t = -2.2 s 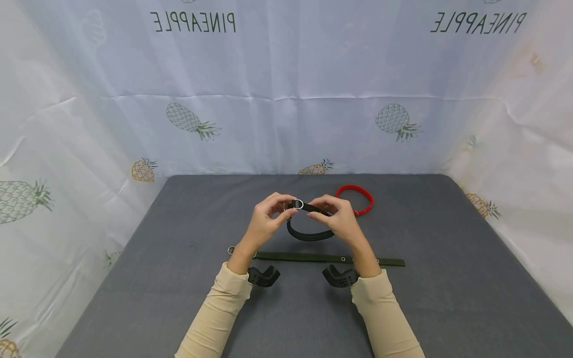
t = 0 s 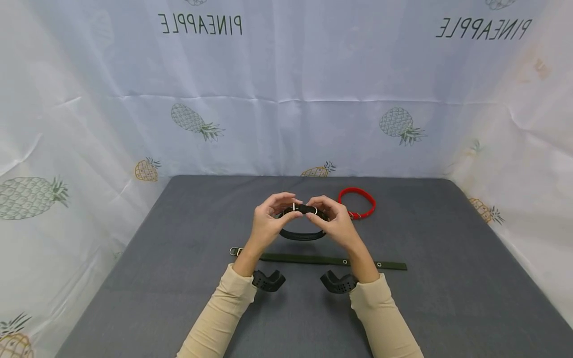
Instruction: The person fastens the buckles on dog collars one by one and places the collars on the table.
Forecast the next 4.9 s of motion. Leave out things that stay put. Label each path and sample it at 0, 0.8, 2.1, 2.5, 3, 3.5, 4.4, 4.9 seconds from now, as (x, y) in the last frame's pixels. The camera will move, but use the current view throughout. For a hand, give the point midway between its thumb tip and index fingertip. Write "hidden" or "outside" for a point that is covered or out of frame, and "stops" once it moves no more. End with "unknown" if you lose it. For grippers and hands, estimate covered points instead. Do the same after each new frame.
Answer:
left hand: (298, 208) (302, 215) (302, 213) (299, 209) (284, 198) (287, 200) (304, 214) (303, 216)

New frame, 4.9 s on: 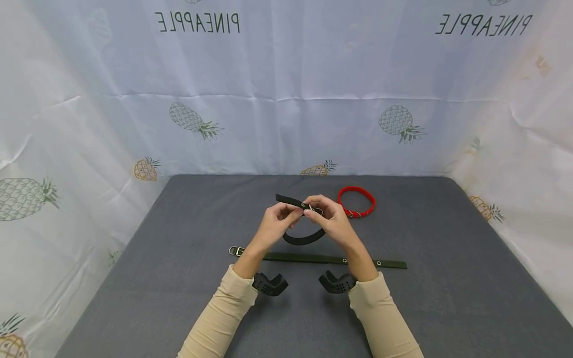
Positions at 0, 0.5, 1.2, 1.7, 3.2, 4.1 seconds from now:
right hand: (304, 209) (302, 211) (306, 214) (310, 209) (315, 205) (314, 215)

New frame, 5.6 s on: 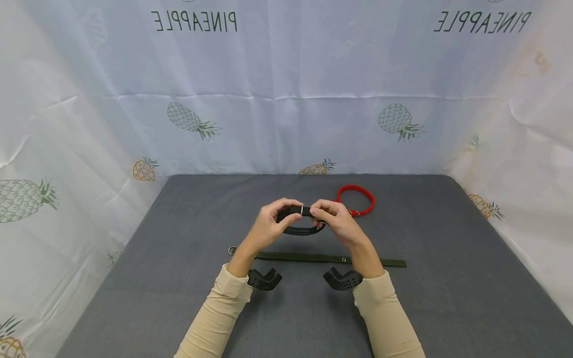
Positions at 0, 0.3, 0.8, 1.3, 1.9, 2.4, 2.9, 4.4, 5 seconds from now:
black dog collar: (301, 220) (299, 220) (296, 215) (296, 208) (299, 193) (296, 188) (299, 189) (298, 198) (299, 198)
left hand: (302, 214) (299, 209) (288, 205) (279, 201) (260, 209) (253, 219) (249, 224) (248, 228) (249, 244)
right hand: (311, 215) (312, 213) (314, 214) (312, 208) (311, 197) (307, 195) (306, 199) (299, 208) (336, 230)

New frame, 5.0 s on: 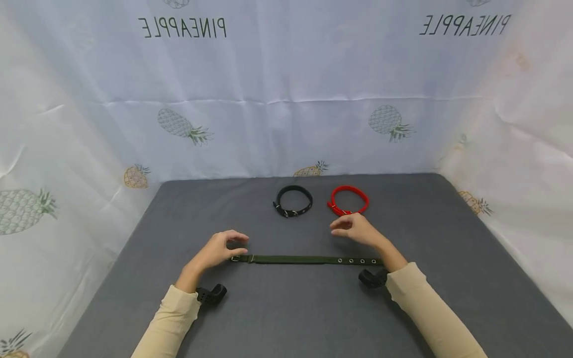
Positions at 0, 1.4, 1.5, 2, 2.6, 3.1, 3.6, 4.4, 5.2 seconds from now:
olive green dog collar: (310, 260) (307, 257) (307, 255) (306, 241) (305, 220) (302, 213) (300, 205) (304, 216) (302, 232)
left hand: (245, 249) (242, 259) (242, 257) (240, 246) (239, 227) (236, 217) (238, 213) (249, 205) (271, 212)
right hand: (331, 232) (371, 262) (371, 259) (370, 245) (372, 225) (369, 223) (368, 218) (360, 197) (327, 207)

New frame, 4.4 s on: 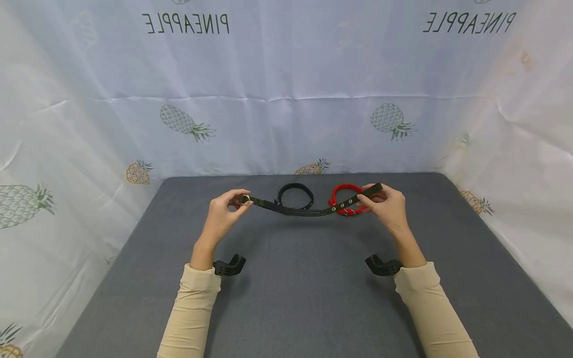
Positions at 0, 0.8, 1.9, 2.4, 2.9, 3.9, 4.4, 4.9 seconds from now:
olive green dog collar: (304, 213) (302, 229) (299, 228) (301, 222) (302, 221) (306, 228) stops
left hand: (250, 201) (271, 209) (286, 209) (290, 208) (292, 211) (298, 216) (300, 217) (299, 212)
right hand: (361, 194) (328, 204) (311, 213) (310, 214) (307, 216) (298, 211) (299, 211) (303, 207)

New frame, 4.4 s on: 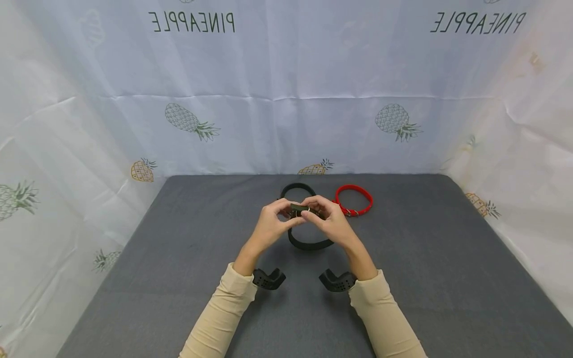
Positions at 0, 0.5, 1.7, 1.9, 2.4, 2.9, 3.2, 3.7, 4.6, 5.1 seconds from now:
left hand: (304, 217) (302, 212) (298, 209) (298, 210) (301, 214) (299, 211) (298, 209) (299, 211) (293, 204) (281, 194)

